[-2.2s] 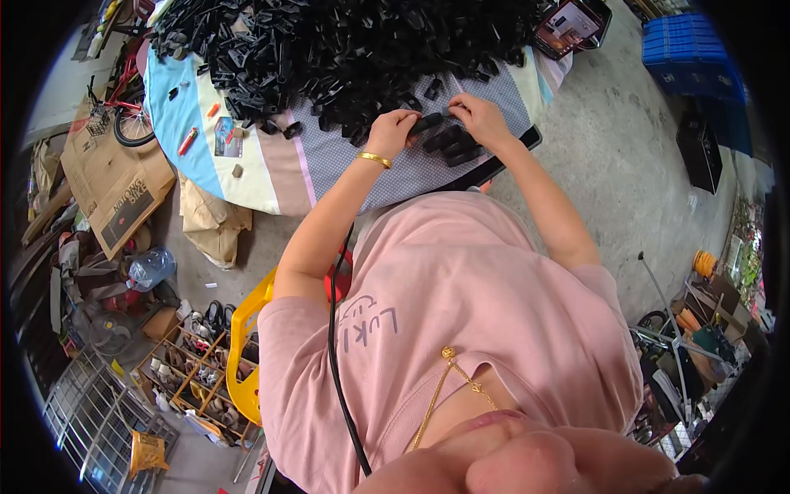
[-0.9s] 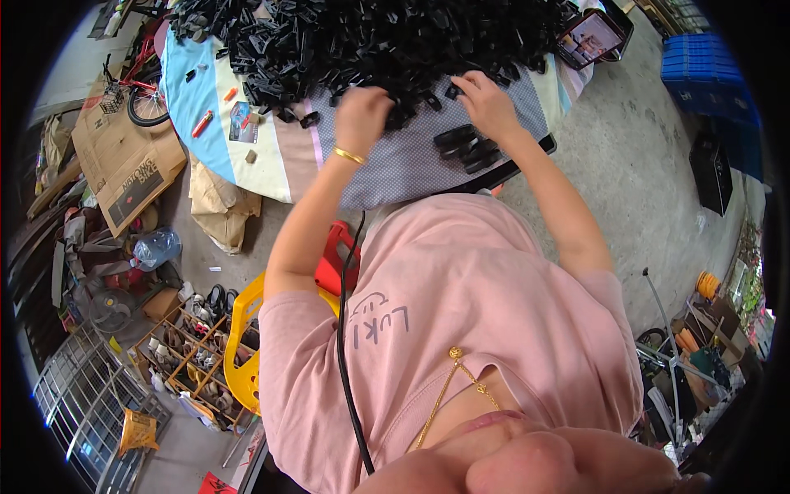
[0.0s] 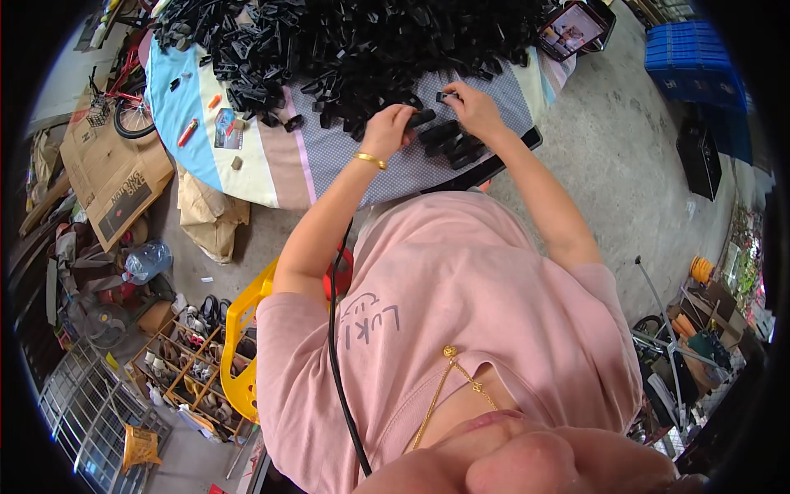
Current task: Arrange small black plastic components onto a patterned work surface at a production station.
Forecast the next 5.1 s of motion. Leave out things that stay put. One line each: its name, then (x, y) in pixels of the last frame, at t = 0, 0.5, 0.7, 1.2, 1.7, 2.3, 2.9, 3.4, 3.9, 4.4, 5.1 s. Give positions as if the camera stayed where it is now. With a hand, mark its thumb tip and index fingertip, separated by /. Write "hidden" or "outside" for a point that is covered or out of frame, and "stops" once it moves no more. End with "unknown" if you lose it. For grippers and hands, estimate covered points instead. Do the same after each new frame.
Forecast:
long black plastic piece: (420, 119) (438, 116) (433, 117) (431, 120) (431, 144) (431, 144) hidden hidden hidden hidden hidden
long black plastic piece: hidden hidden hidden hidden hidden (358, 116) (430, 135) (443, 132) (444, 132) (442, 144) (444, 151)
small black plastic clip: hidden hidden hidden hidden hidden (439, 126) (461, 129) (468, 128) hidden hidden hidden
left hand: (408, 109)/(415, 112) (426, 127)/(424, 113) (422, 125)/(417, 114) (427, 127)/(422, 116) (289, 74)/(281, 63) (357, 130)/(351, 115) (420, 149)/(439, 128) (434, 139)/(435, 126) (432, 138)/(429, 128) (428, 148)/(429, 135) (305, 128)/(309, 116)
right hand: (446, 101)/(445, 91) (449, 120)/(447, 109) (454, 120)/(451, 110) (439, 126)/(435, 116) (409, 104)/(411, 85) (437, 132)/(434, 120) (463, 132)/(462, 123) (466, 134)/(466, 121) (459, 138)/(456, 124) (450, 148)/(448, 135) (417, 102)/(407, 86)

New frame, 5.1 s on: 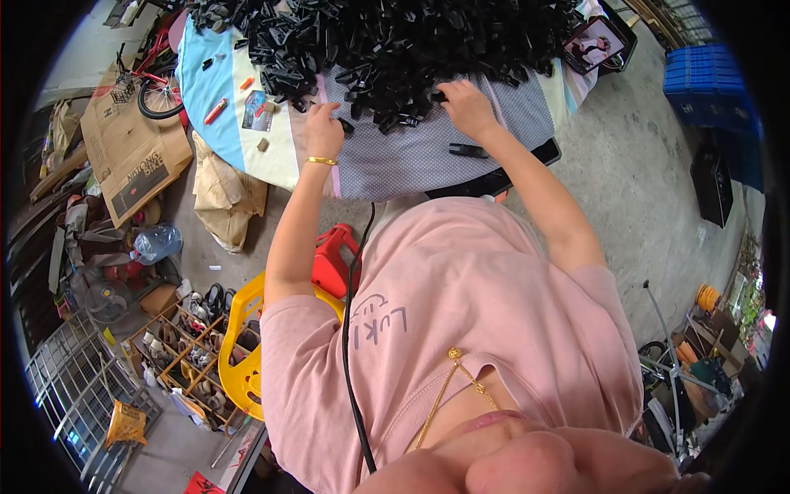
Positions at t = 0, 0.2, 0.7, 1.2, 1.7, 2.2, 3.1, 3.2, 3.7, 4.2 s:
long black plastic piece: hidden hidden hidden (382, 71) (468, 116) (468, 122) (468, 135) stops
long black plastic piece: hidden hidden hidden hidden hidden hidden hidden hidden (292, 86) (347, 74)
small black plastic clip: (438, 95) (442, 95) (455, 112) (471, 116) (483, 113) hidden hidden hidden hidden hidden
left hand: (334, 118)/(338, 107) (309, 97)/(301, 88) (293, 78)/(296, 68) (379, 88)/(373, 65) (467, 135)/(472, 101) (453, 134)/(452, 123) (297, 79)/(276, 83) (301, 80)/(278, 82) (300, 89)/(285, 83) (363, 78)/(346, 62)
right hand: (445, 102)/(436, 86) (445, 103)/(447, 89) (457, 115)/(458, 107) (467, 123)/(471, 114) (482, 120)/(485, 112) (485, 135)/(484, 123) (437, 89)/(437, 73) (431, 84)/(428, 65) (467, 106)/(462, 97) (470, 107)/(473, 94)

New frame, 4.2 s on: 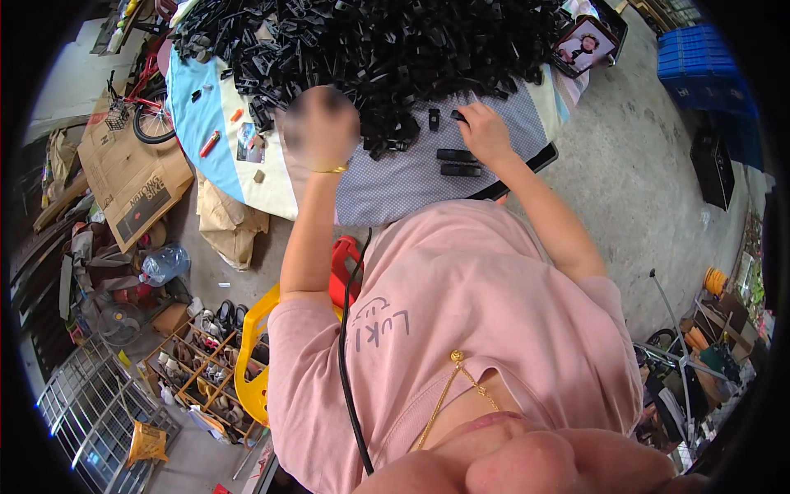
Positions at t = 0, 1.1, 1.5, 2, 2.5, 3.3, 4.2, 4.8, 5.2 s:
long black plastic piece: (331, 104) (457, 131) (456, 142) (456, 155) stops
long black plastic piece: hidden hidden hidden (301, 79) (389, 92) (468, 122) (463, 134) (466, 172) (466, 172)
left hand: (347, 106)/(328, 92) (443, 136)/(444, 127) (442, 143)/(442, 137) (318, 77)/(302, 80) (370, 101)/(372, 93) (440, 131)/(445, 119) (443, 140)/(445, 130) (366, 58)/(350, 59) (394, 107)/(396, 100)
right hand: (458, 123)/(460, 110) (473, 139)/(467, 125) (462, 150)/(461, 138) (426, 111)/(431, 97) (445, 121)/(439, 109) (467, 126)/(464, 119) (462, 135)/(463, 124) (429, 96)/(424, 86) (453, 119)/(459, 116)

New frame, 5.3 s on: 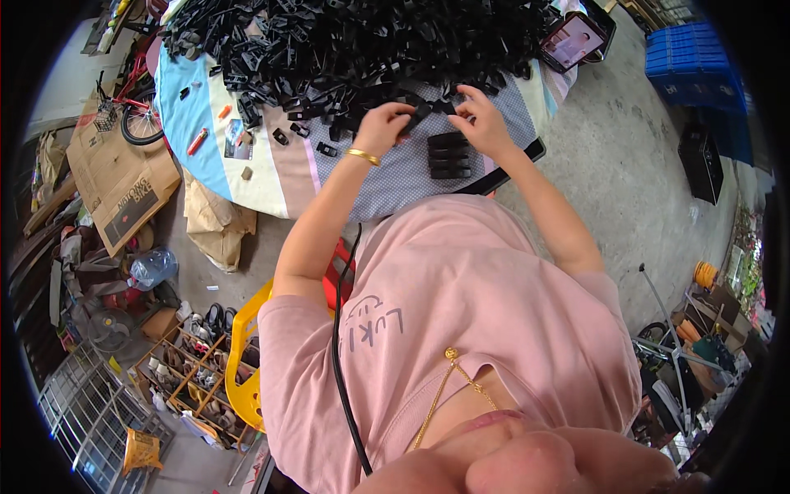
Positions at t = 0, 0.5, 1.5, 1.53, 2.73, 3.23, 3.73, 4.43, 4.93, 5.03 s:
long black plastic piece: (415, 117) (448, 146) (447, 132) (447, 132) (444, 134) (476, 161) stops
small black plastic clip: (454, 103) (465, 119) (460, 117) (458, 116) hidden hidden hidden hidden hidden hidden
small black plastic clip: hidden hidden hidden hidden (490, 112) (487, 114) (451, 129) (466, 126) (459, 136) hidden
left hand: (407, 117)/(412, 110) (436, 144)/(440, 136) (435, 141)/(439, 125) (435, 140)/(439, 125) (435, 142)/(434, 131) (465, 166)/(468, 156) (324, 94)/(320, 89) (434, 124)/(436, 128) (430, 143)/(428, 131) (431, 142)/(429, 130)
right hand: (453, 117)/(461, 116) (470, 132)/(477, 124) (464, 123)/(464, 112) (463, 123)/(463, 111) (454, 142)/(451, 130) (486, 109)/(498, 99) (452, 125)/(449, 119) (465, 135)/(466, 123) (463, 145)/(463, 132) (455, 144)/(454, 133)

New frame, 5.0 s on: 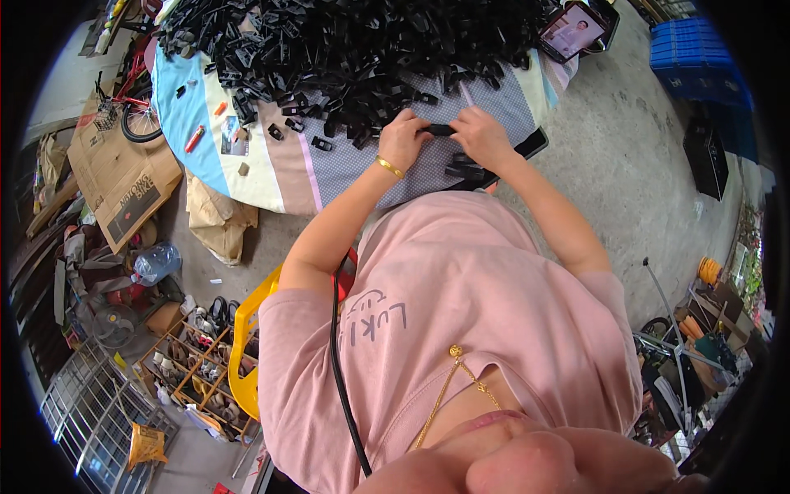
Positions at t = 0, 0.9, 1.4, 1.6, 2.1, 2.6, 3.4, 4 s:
long black plastic piece: (437, 130) (445, 151) stops
long black plastic piece: hidden hidden (439, 127) (451, 135) (452, 139) (448, 139) (445, 137) (451, 152)
small black plastic clip: hidden (448, 85) (469, 99) (474, 107) (469, 109) (464, 115) hidden hidden
left hand: (427, 135)/(424, 124) (317, 89)/(313, 82) (430, 126)/(430, 116) (439, 135)/(440, 126) (440, 140)/(440, 133) (440, 141)/(441, 132) (439, 140)/(436, 132) (331, 58)/(312, 56)
right hand: (452, 138)/(450, 126) (448, 91)/(448, 77) (475, 91)/(476, 88) (479, 99)/(479, 91) (476, 114)/(469, 99) (466, 122)/(464, 109) (453, 138)/(449, 128) (457, 115)/(455, 101)

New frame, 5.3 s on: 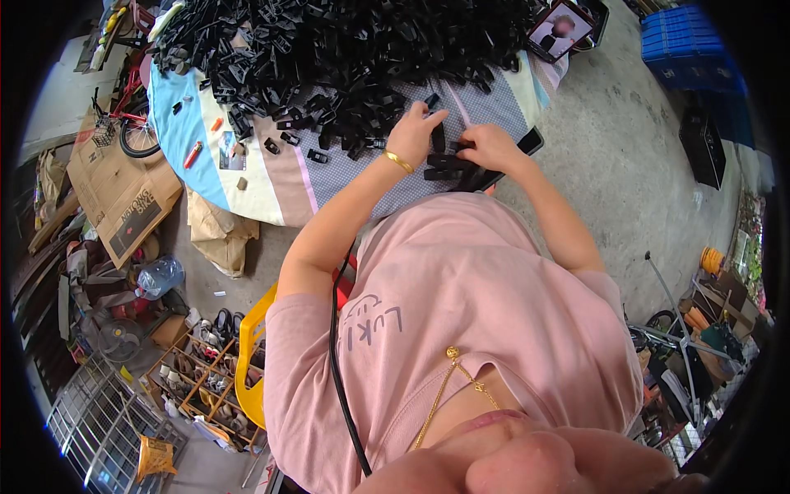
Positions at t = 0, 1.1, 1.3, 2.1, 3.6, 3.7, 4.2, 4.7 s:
long black plastic piece: (438, 136) (444, 135) (440, 140) (453, 160) stops
long black plastic piece: hidden hidden hidden (323, 56) (439, 128) stops
small black plastic clip: (431, 101) (431, 101) (431, 101) (422, 118) (457, 129) (456, 140) hidden hidden
left hand: (428, 129)/(443, 113) (430, 141)/(429, 136) (432, 143)/(428, 139) (332, 65)/(322, 73) (435, 137)/(432, 117) (439, 135)/(437, 113) (432, 130)/(436, 116) (432, 133)/(433, 122)
right hand: (462, 155)/(465, 146) (465, 140)/(462, 128) (452, 142)/(451, 129) (425, 116)/(420, 101) (449, 131)/(449, 119) (453, 142)/(453, 130) (455, 134)/(455, 121) (449, 136)/(446, 124)

